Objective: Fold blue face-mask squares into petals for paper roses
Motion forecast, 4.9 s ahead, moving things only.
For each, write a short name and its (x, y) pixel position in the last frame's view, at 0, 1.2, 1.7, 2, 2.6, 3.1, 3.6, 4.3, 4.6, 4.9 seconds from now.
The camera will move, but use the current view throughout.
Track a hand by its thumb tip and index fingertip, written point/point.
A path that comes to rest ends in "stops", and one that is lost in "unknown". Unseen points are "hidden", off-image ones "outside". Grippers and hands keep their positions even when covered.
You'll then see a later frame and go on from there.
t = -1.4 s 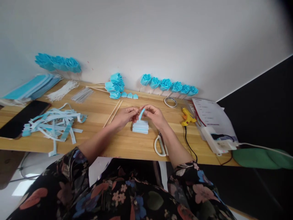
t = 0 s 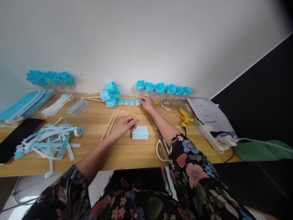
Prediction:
blue and white mask square: (141, 131) (140, 133) (140, 121) (137, 114) (135, 115) (138, 117) (139, 116) stops
left hand: (138, 121)/(138, 123) (107, 129)/(110, 123) (129, 121)/(140, 131) (138, 115)/(141, 115) (137, 115)/(137, 116) (139, 117)/(139, 120) (139, 116)/(141, 120) (139, 120)/(137, 125) (136, 115)/(139, 122) (140, 119)/(139, 124)
right hand: (140, 100)/(139, 100) (145, 133)/(143, 134) (147, 122)/(144, 123) (149, 116)/(143, 112) (147, 119)/(145, 108) (144, 119)/(144, 120) (144, 117)/(145, 111) (141, 121)/(141, 110) stops

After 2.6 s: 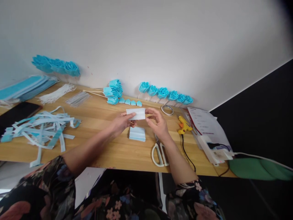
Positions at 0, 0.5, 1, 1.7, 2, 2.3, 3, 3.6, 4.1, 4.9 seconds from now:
blue and white mask square: (136, 114) (138, 116) (140, 115) (141, 117) (143, 115) (142, 116) (138, 116) stops
left hand: (138, 113)/(138, 116) (139, 116)/(139, 119) (139, 115)/(140, 119) (139, 119)/(136, 124) (137, 113)/(138, 122) (140, 118)/(138, 124) (137, 116)/(136, 120) (138, 118)/(134, 123) (139, 119)/(136, 123) (139, 119)/(136, 124)
right hand: (147, 119)/(147, 108) (145, 119)/(144, 120) (144, 118)/(146, 112) (141, 121)/(142, 110) (142, 120)/(143, 109) (141, 120)/(143, 110) (142, 125)/(136, 122) (139, 124)/(137, 124) (142, 120)/(142, 121) (140, 123)/(138, 124)

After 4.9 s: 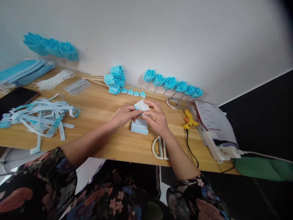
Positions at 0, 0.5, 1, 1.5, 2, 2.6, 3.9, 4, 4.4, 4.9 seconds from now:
blue and white mask square: (141, 107) (141, 107) (143, 108) (145, 107) (146, 110) (145, 115) (143, 114) stops
left hand: (142, 111)/(139, 116) (142, 113)/(140, 115) (143, 113)/(143, 107) (144, 112)/(138, 116) (144, 111)/(140, 114) (144, 114)/(142, 117) (143, 109)/(140, 112) (143, 109)/(140, 112) (144, 110)/(141, 114) (145, 112)/(141, 117)
right hand: (143, 115)/(141, 116) (144, 112)/(145, 113) (144, 112)/(146, 101) (145, 112)/(145, 101) (144, 113)/(144, 107) (147, 111)/(147, 110) (151, 109)/(145, 104) (151, 108)/(143, 107) (144, 113)/(145, 117) (146, 112)/(147, 116)

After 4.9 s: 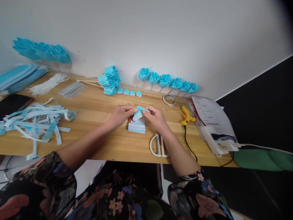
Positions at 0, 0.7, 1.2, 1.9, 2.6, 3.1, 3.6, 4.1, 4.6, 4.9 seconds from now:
blue and white mask square: (139, 112) (138, 113) (142, 111) (141, 112) (140, 111) (141, 111) (140, 111) (138, 107) stops
right hand: (142, 111)/(143, 115) (139, 113)/(140, 116) (142, 112)/(144, 116) (140, 113)/(143, 116) (143, 109)/(145, 115) (141, 113)/(146, 116) (141, 113)/(147, 116) (148, 107)/(145, 99) (140, 113)/(138, 113) (140, 111)/(140, 112)

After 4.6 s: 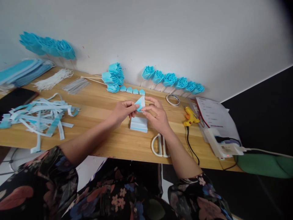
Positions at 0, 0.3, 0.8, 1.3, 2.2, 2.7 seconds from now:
blue and white mask square: (141, 104) (141, 104) (141, 105) (142, 106) (141, 113) (141, 112)
left hand: (142, 106)/(136, 112) (143, 107)/(138, 111) (143, 108)/(137, 113) (142, 110)/(138, 115) (144, 115)/(140, 117) (145, 113)/(139, 115)
right hand: (143, 112)/(141, 112) (143, 110)/(143, 110) (143, 110)/(145, 105) (143, 111)/(143, 103) (144, 111)/(143, 112) (146, 111)/(139, 110)

